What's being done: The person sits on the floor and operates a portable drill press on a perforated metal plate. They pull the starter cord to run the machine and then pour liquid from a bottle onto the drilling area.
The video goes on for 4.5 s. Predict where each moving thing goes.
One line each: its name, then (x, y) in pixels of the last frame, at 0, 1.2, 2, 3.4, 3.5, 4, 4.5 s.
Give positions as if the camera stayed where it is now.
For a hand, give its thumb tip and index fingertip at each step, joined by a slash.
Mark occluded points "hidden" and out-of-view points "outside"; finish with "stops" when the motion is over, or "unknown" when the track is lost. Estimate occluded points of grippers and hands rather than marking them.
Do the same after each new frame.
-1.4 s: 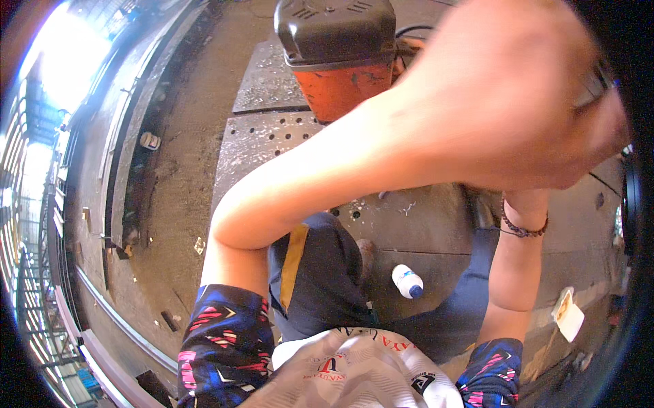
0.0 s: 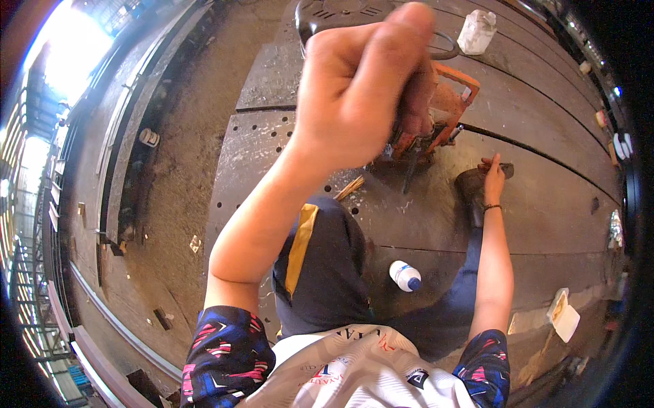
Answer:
white squeeze bottle with blue cap: (405, 276) (405, 276) (405, 276) (407, 272) (414, 273) (403, 240) (370, 197)
small wooden brush: (349, 189) (345, 193) (306, 158) (307, 171) stops
spoked metal feed handle of the drill press: (417, 138) (437, 131) (433, 136) (411, 128) (421, 126) (387, 135) (409, 126)
left hand: (405, 12)/(420, 99) (322, 199)/(318, 198) (309, 173)/(301, 172) (399, 127)/(384, 108) (400, 125)/(386, 107) (395, 119)/(373, 104) (412, 138)/(374, 107)
right hand: (498, 153)/(484, 160) (578, 155)/(570, 149) (468, 196)/(457, 198) (420, 266)/(419, 252) (417, 275)/(415, 260) (394, 262)/(399, 252) (369, 213)/(373, 212)

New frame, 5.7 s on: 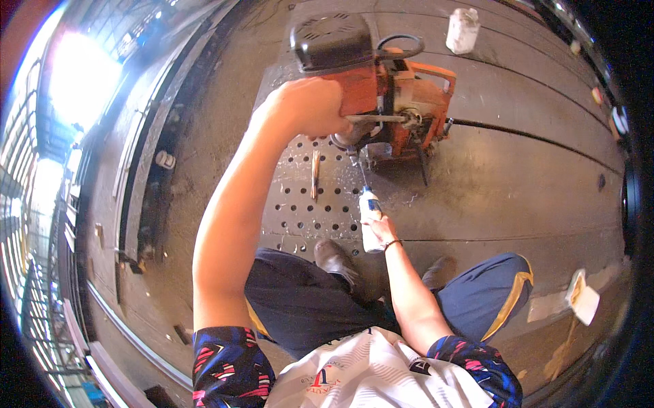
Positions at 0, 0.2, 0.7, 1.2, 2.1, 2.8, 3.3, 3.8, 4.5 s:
white squeeze bottle with blue cap: (370, 217) (372, 217) (372, 224) (357, 223) (349, 214) (350, 215) (343, 210) (351, 220) (351, 219)
spoked metal feed handle of the drill press: (393, 119) (381, 124) (376, 123) (390, 120) (401, 122) stops
left hand: (347, 128)/(323, 124) (344, 123)/(324, 127) (341, 125)/(331, 123) (335, 124)/(320, 119) (332, 125)/(319, 123) stops
right hand: (363, 220)/(370, 222) (364, 222)/(368, 218) (365, 227)/(367, 230) (351, 226)/(356, 224) (342, 218)/(351, 217) (344, 219)/(352, 217) (338, 218)/(344, 206) (342, 221)/(345, 221) (342, 222)/(346, 222)

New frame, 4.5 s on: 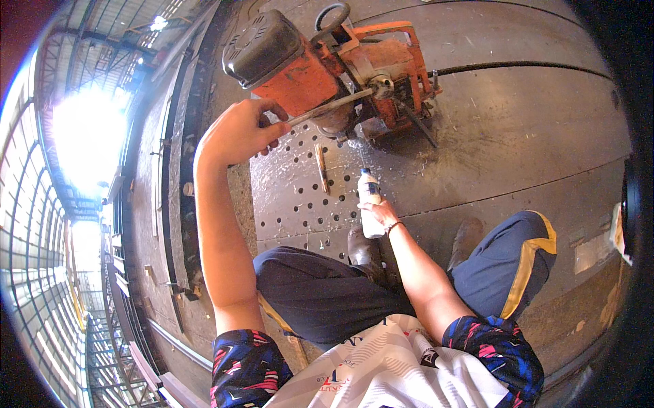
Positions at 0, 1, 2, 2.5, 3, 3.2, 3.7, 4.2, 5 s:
left hand: (287, 128)/(281, 124) (287, 128)/(281, 123) (289, 133)/(282, 130) (288, 134)/(282, 128) (288, 136)/(282, 130) (289, 137)/(282, 129) (286, 137)/(293, 119) stops

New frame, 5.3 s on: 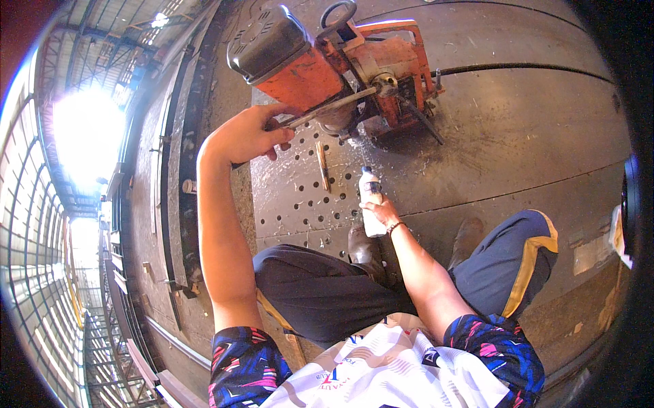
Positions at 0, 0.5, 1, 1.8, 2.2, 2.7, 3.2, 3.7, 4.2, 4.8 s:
left hand: (292, 136)/(297, 115) (292, 136)/(296, 118) (291, 138)/(297, 120) (293, 138)/(299, 119) (294, 139)/(300, 120) (293, 140)/(299, 120) (291, 141)/(291, 138) stops

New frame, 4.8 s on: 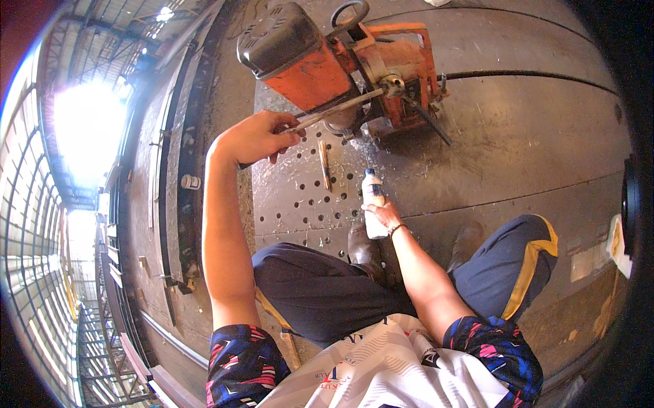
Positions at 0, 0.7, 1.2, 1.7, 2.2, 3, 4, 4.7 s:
white squeeze bottle with blue cap: (374, 202) (374, 202) (374, 202) (374, 203) (373, 204) (379, 204) (387, 204) (384, 205)
spoked metal feed handle of the drill press: (371, 95) (371, 95) (366, 98) (370, 96) (371, 97) (362, 99) (350, 103) (352, 103)
right hand: (363, 207)/(370, 201) (363, 208)/(371, 203) (364, 209)/(369, 204) (363, 208)/(368, 203) (362, 208)/(368, 203) (371, 209)/(376, 205) (379, 209)/(385, 209) (375, 209)/(382, 204)

